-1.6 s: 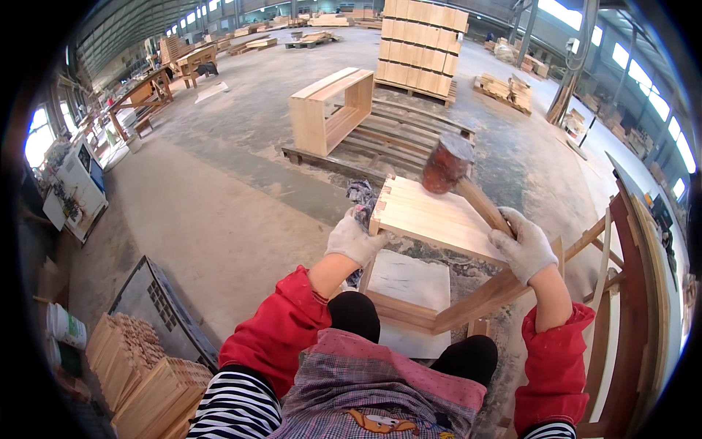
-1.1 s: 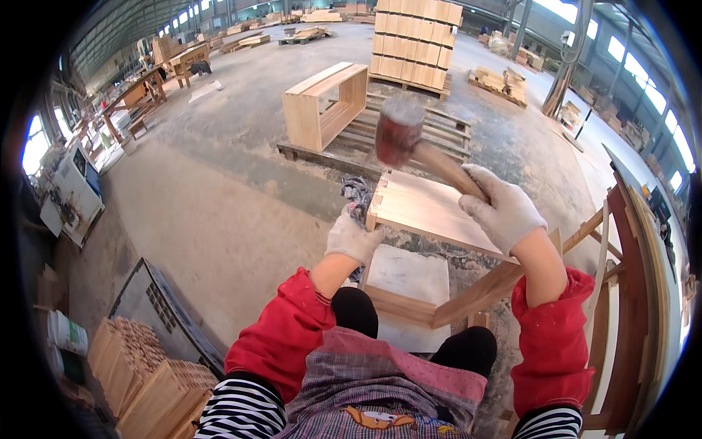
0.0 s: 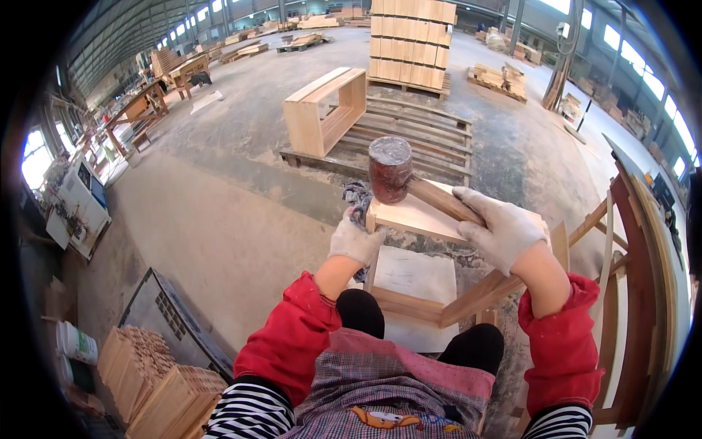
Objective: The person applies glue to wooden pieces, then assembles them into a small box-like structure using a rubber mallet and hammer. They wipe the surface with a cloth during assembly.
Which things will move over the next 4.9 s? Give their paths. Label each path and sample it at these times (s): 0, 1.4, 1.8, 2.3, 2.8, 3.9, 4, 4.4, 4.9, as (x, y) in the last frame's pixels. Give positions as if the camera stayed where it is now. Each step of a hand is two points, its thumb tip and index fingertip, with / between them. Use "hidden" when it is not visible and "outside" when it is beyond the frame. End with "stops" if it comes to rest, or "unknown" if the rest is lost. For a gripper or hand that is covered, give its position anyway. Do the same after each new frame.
red rubber mallet with wooden handle: (411, 183) (419, 182) (419, 166) (451, 185) (467, 181) (593, 245) (593, 273) (542, 306) (535, 307)
blue-grey patterned cloth: (356, 201) (361, 202) (356, 203) (353, 217) (387, 208) (440, 162) (491, 200) (539, 259) (542, 224)
dovetailed wooden box frame: (439, 236) (445, 237) (441, 235) (441, 240) (454, 237) (503, 254) (503, 254) (493, 263) (452, 222)
left hand: (382, 230)/(351, 207) (384, 230)/(360, 209) (378, 231)/(362, 213) (377, 236)/(375, 216) (382, 206)/(392, 185) (432, 159)/(430, 145) (487, 195)/(485, 182) (551, 257)/(548, 225) (552, 217)/(533, 213)
right hand: (464, 226)/(463, 194) (468, 219)/(467, 190) (459, 204)/(460, 178) (498, 229)/(496, 202) (503, 227)/(502, 210) (575, 302)/(576, 285) (576, 322)/(575, 309) (531, 347)/(528, 337) (524, 350)/(521, 340)

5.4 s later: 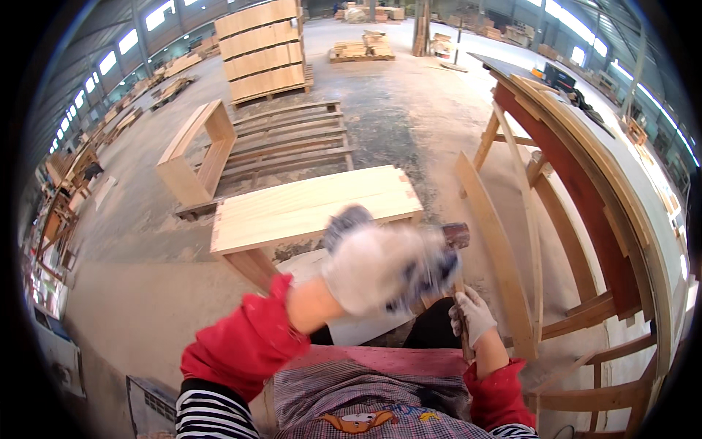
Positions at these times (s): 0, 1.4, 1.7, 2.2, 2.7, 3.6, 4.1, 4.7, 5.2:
red rubber mallet with wooden handle: (457, 247) (481, 253) (438, 257) (410, 251) (426, 255) (479, 192) (392, 182) (397, 184) (261, 123)
blue-grey patterned cloth: (417, 269) (272, 278) (255, 296) (259, 280) (296, 249) (316, 263) (197, 289) (225, 234) (224, 228)
dovetailed wooden box frame: (313, 225) (356, 198) (306, 222) (296, 222) (318, 210) (325, 222) (290, 234) (318, 230) (318, 230)
left hand: (414, 262)/(428, 231) (260, 254)/(271, 248) (248, 280)/(260, 273) (247, 231)/(266, 229) (271, 204)/(290, 200) (296, 212)/(318, 222) (163, 250)/(184, 240) (229, 240)/(229, 225) (257, 254)/(228, 238)
right hand: (454, 295)/(451, 288) (473, 294)/(473, 288) (440, 299)/(439, 294) (415, 294)/(413, 288) (428, 298)/(426, 289) (479, 256)/(483, 241) (437, 240)/(433, 204) (441, 244)/(437, 206) (314, 236)/(308, 184)

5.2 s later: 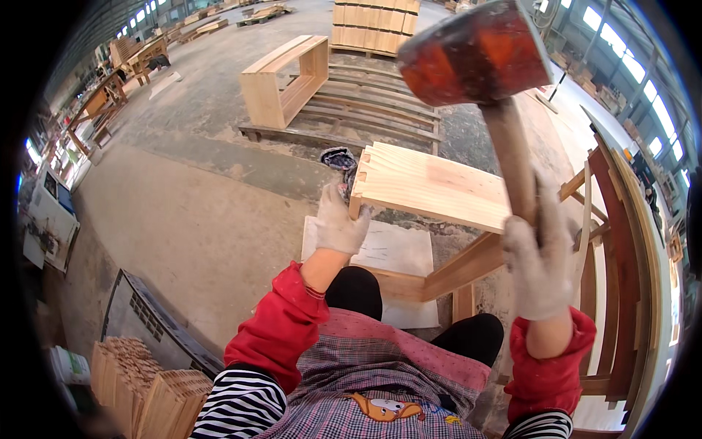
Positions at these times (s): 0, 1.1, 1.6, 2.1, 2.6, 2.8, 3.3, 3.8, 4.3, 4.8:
red rubber mallet with wooden handle: (496, 99) (406, 163) (399, 168) (414, 150) (412, 128) (423, 109) (407, 167) (409, 164) (415, 153) (438, 162)
right hand: (500, 232)/(507, 181) (465, 219)/(467, 180) (463, 222)/(464, 183) (474, 204)/(477, 171) (474, 180)/(475, 151) (467, 178)/(471, 147) (468, 222)/(469, 187) (473, 215)/(472, 183) (484, 214)/(483, 177) (498, 223)/(497, 191)

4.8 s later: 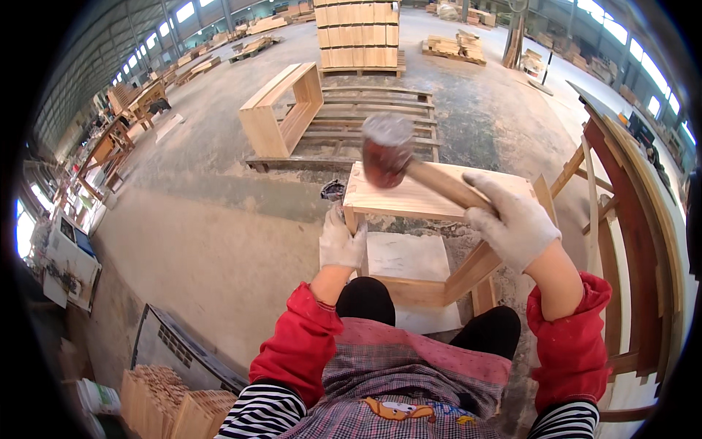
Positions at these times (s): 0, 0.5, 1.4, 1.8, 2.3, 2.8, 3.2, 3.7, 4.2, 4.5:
red rubber mallet with wooden handle: (408, 165) (440, 172) (447, 169) (440, 170) (439, 171) (380, 146) (379, 162) (368, 171) (392, 136) (409, 179)
blue-grey patterned cloth: (332, 191) (339, 205) (378, 141) (355, 163) (337, 172) (337, 178) (336, 180) (327, 193) (337, 180) (337, 179)
dovetailed wooden box frame: (428, 215) (435, 210) (414, 209) (413, 222) (434, 218) (427, 213) stops
left hand: (359, 224)/(341, 205) (336, 208)/(332, 192) (378, 157)/(364, 144) (363, 184)/(340, 158) (368, 214)/(343, 174) (369, 210)/(348, 179) (370, 212)/(348, 181) (368, 211)/(350, 183) (368, 209)/(347, 183) (369, 214)/(345, 180)
right hand: (473, 210)/(471, 181) (486, 222)/(487, 198) (489, 215)/(492, 194) (480, 218)/(482, 193) (482, 225)/(484, 201) (431, 184)/(431, 154) (435, 193)/(435, 169) (446, 209)/(441, 174) (454, 198)/(451, 168) (476, 214)/(471, 190)

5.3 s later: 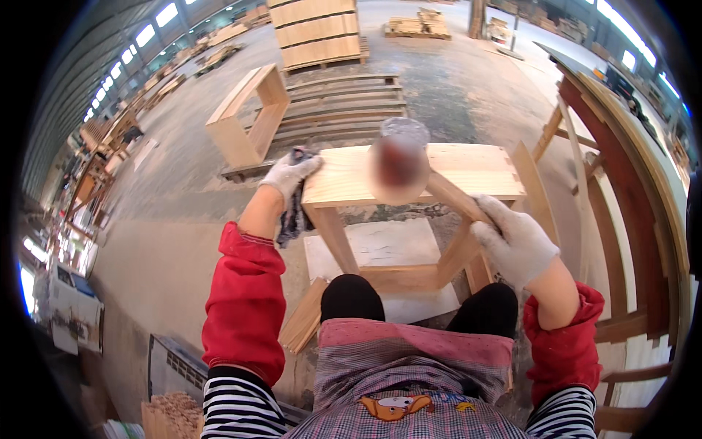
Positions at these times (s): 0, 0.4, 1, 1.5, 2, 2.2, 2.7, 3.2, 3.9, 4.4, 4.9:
red rubber mallet with wooden handle: (423, 179) (424, 179) (343, 118) (324, 160) (333, 174) (398, 183) (457, 189) (598, 122) (557, 180) (546, 139) (543, 115)
blue-grey patterned cloth: (293, 214) (297, 219) (300, 186) (299, 186) (313, 262) (311, 257) (347, 124) (348, 159) (341, 163) stops
dovetailed wooden box frame: (408, 201) (407, 201) (397, 198) (396, 199) (408, 195) (427, 191) (431, 200) (445, 192) (441, 197) (443, 195) (443, 192)
left hand: (319, 160)/(318, 156) (311, 150)/(309, 157) (330, 205)/(310, 188) (333, 205)/(308, 189) (330, 207)/(310, 183) (321, 210)/(304, 188) (350, 143)/(343, 118) (419, 163)/(407, 141) (419, 167)/(408, 146) stops
right hand: (480, 226)/(479, 204) (476, 230)/(474, 206) (397, 174)/(393, 132) (382, 182)/(375, 146) (409, 204)/(404, 182) (459, 226)/(451, 193) (502, 250)/(501, 218) (601, 214)/(602, 181) (589, 225)/(592, 200) (579, 193)/(581, 173) (571, 177)/(575, 169)

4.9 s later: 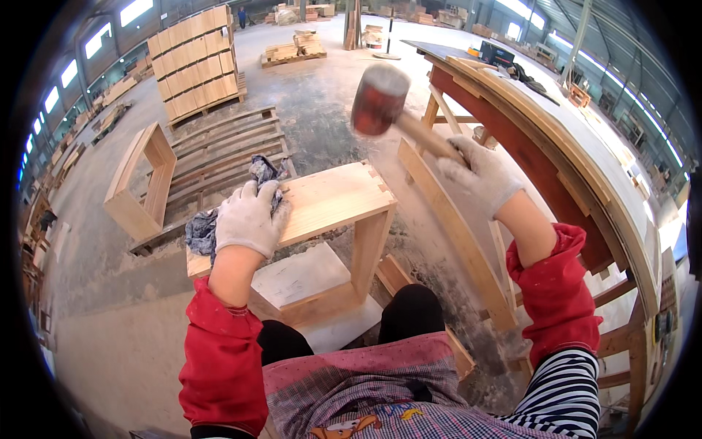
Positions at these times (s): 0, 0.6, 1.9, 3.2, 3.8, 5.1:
red rubber mallet with wooden handle: (398, 117) (403, 161) (418, 249) (444, 189) (609, 238) hidden
blue-grey patterned cloth: (213, 219) (216, 220) (217, 221) (215, 221) (261, 171) (162, 383)
dovetailed wooden box frame: (305, 228) (309, 228) (309, 227) (308, 226) (317, 224) (291, 235)
left hand: (287, 205)/(274, 186) (289, 204)/(277, 186) (289, 206)/(277, 186) (284, 203)/(275, 186) (268, 198)/(262, 180) (160, 379)/(163, 379)
right hand: (440, 170)/(446, 159) (451, 195)/(459, 182) (433, 305)/(432, 303) (461, 253)/(465, 226) (591, 298)/(608, 271) (496, 284)/(485, 283)

